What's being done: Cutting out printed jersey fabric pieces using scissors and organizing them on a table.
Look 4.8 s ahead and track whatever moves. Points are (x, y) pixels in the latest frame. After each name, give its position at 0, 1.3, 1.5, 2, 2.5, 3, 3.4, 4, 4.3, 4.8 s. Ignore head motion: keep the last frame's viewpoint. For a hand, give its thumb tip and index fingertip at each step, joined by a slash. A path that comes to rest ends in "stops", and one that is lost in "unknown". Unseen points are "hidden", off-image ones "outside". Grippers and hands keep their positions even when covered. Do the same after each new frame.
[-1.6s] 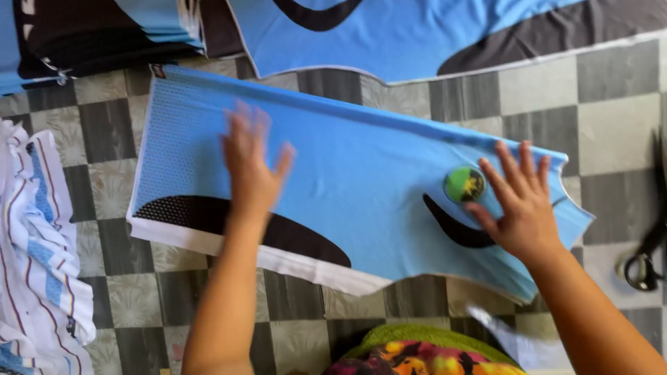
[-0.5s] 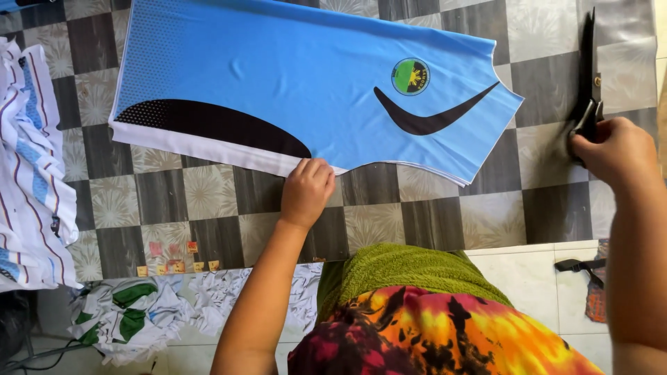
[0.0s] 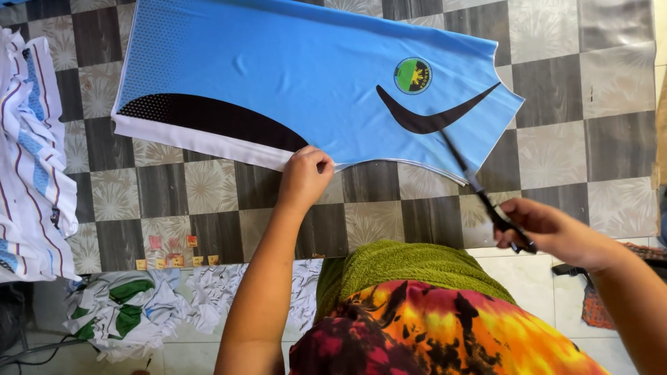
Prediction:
light blue printed jersey panel: (304, 78) (304, 80) (305, 80) (306, 79) (307, 79) (306, 81) (308, 80) (307, 84) (308, 83) (293, 85)
black-handled scissors: (487, 200) (433, 218) (433, 218) (433, 218) (433, 217) (434, 216) (429, 209) stops
left hand: (326, 163)/(329, 168) (330, 168)/(334, 161) (334, 169)/(333, 167) (331, 165)/(329, 170) (334, 168)/(333, 167) (326, 173)/(335, 166) (335, 170)/(337, 167) (331, 176)/(336, 170) (265, 164)/(258, 144) (120, 127)/(104, 118)
right hand: (509, 237)/(496, 227) (474, 251)/(463, 233) (473, 251)/(462, 232) (473, 252)/(463, 234) (474, 251)/(464, 233) (477, 248)/(466, 230) (473, 232)/(473, 220) (454, 164)/(452, 149) (431, 163)/(429, 147) (300, 192)/(302, 173)

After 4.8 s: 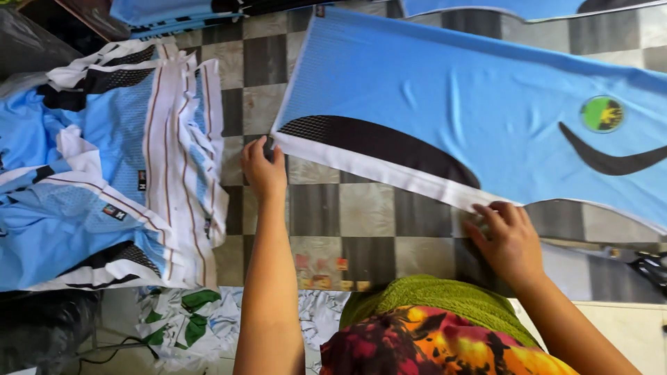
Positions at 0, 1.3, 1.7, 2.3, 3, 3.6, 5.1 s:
light blue printed jersey panel: (474, 117) (443, 101) (448, 103) (454, 106) (467, 109) stops
left hand: (277, 148)/(266, 138) (277, 138)/(271, 131) (116, 220)/(89, 222) (140, 341)/(140, 350) (275, 134)/(270, 130) (274, 134)/(269, 140) (276, 139)/(275, 146)
right hand: (469, 226)/(475, 207) (484, 215)/(482, 212) unknown

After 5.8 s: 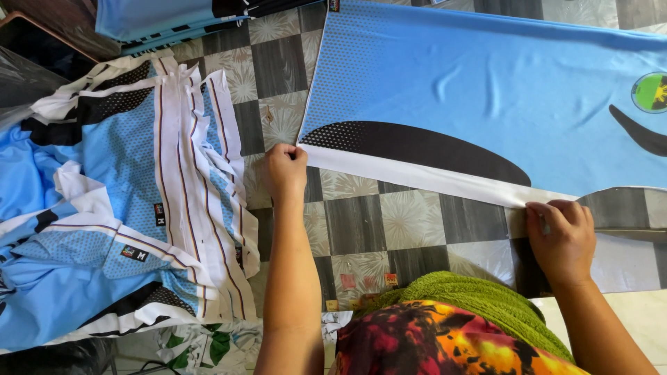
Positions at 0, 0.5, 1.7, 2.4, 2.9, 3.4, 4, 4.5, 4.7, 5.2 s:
left hand: (297, 151)/(296, 154) (302, 149)/(297, 153) (296, 124)/(293, 124) (296, 144)/(293, 142) (296, 136)/(292, 134) (298, 123)/(294, 124) (345, 165)/(355, 129) (337, 162)/(336, 156) (339, 169)/(330, 164) (305, 167)/(311, 163)
right hand: (534, 208)/(532, 207) (533, 209)/(533, 208) (561, 174)/(558, 170) (537, 204)/(540, 198) (545, 190)/(547, 183) (533, 197)/(538, 190) (539, 194)/(540, 188) (551, 207)/(542, 199) (564, 219)/(540, 210) (547, 240)/(533, 230)

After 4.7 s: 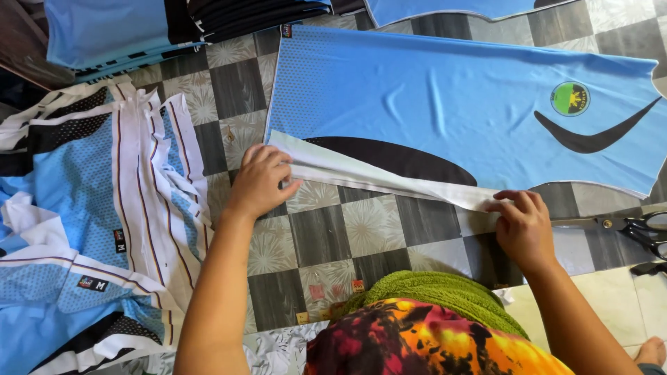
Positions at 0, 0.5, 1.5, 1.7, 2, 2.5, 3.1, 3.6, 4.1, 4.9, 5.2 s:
light blue printed jersey panel: (462, 115) (462, 114) (461, 112) (460, 111) (456, 114) (451, 118) stops
black-handled scissors: (615, 224) (615, 224) (610, 221) (626, 235) (626, 227) (580, 204) (578, 202) (573, 204) (561, 203) (555, 196) (578, 199)
left hand: (299, 180)/(290, 176) (267, 181)/(273, 176) (508, 196)/(509, 192) (509, 194)/(509, 197) (509, 197)/(512, 196) (510, 197)/(511, 195) (508, 198)/(511, 195) (507, 198)/(510, 196) (509, 195)/(508, 198) (479, 195)/(483, 190) (473, 193)/(469, 189)
right hand: (509, 213)/(487, 207) (495, 234)/(482, 226) (661, 254)/(651, 222) outside outside/(654, 250) (637, 215)/(614, 223) (621, 221)/(621, 215) (617, 221)/(613, 218) (599, 222)/(599, 217) (615, 196)/(621, 214) (638, 203)/(632, 218)

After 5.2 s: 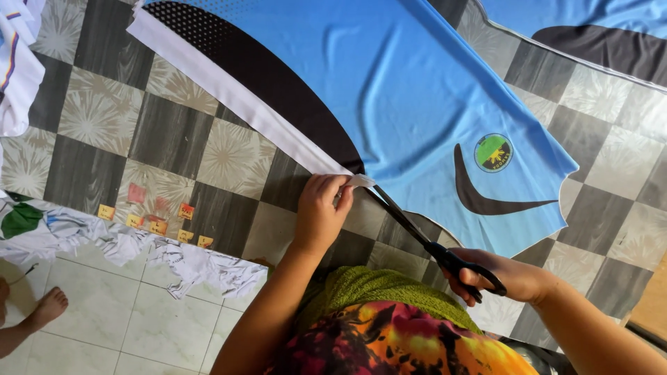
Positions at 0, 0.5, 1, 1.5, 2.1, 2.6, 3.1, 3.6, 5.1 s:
light blue printed jersey panel: (375, 92) (376, 92) (372, 92) (375, 93) (395, 93) (397, 98) (395, 98) (395, 97) (375, 88)
black-handled scissors: (427, 245) (409, 233) (395, 219) (391, 213) (380, 200) (372, 189) (363, 184) (353, 170) (313, 145)
left hand: (349, 186)/(349, 180) (351, 194)/(359, 189) (354, 196)/(365, 192) (351, 197)/(362, 193) (350, 198)/(365, 195) (350, 197)/(363, 193) (352, 197)/(364, 192) (353, 197)/(360, 196) (337, 199)/(334, 196)
right hand: (463, 276)/(455, 285) (438, 266)/(433, 277) (411, 255)/(417, 259) (408, 260)/(420, 256) (393, 239)/(406, 237) (383, 234)/(400, 234) (376, 227)/(397, 223) (357, 209)/(378, 211) (315, 185)/(339, 183)

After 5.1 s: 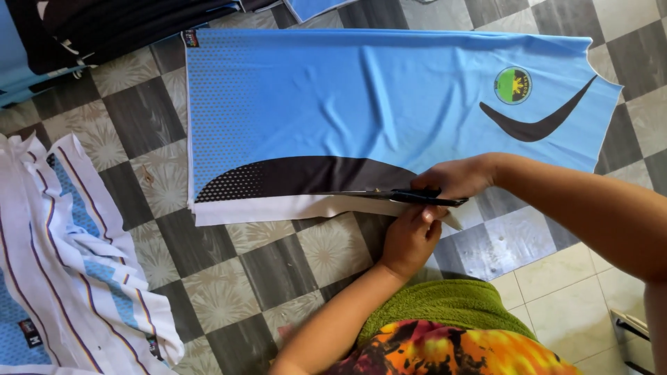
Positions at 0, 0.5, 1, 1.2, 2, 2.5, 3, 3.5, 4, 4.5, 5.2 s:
light blue printed jersey panel: (396, 117) (388, 119) (385, 119) (385, 120) (384, 116) stops
black-handled scissors: (388, 194) (383, 196) (370, 196) (370, 196) (348, 193) (327, 194) (304, 198) (294, 199) (288, 197) (261, 202) (240, 207)
right hand: (420, 222)/(429, 205) (424, 223)/(431, 205) (404, 230)/(415, 209) (411, 223)/(420, 205) (384, 220)/(393, 202) (361, 222)/(374, 202) (331, 228)/(349, 207) (322, 229)/(342, 209) (316, 227)/(332, 204) (285, 232)/(307, 209) (263, 234)/(288, 213)

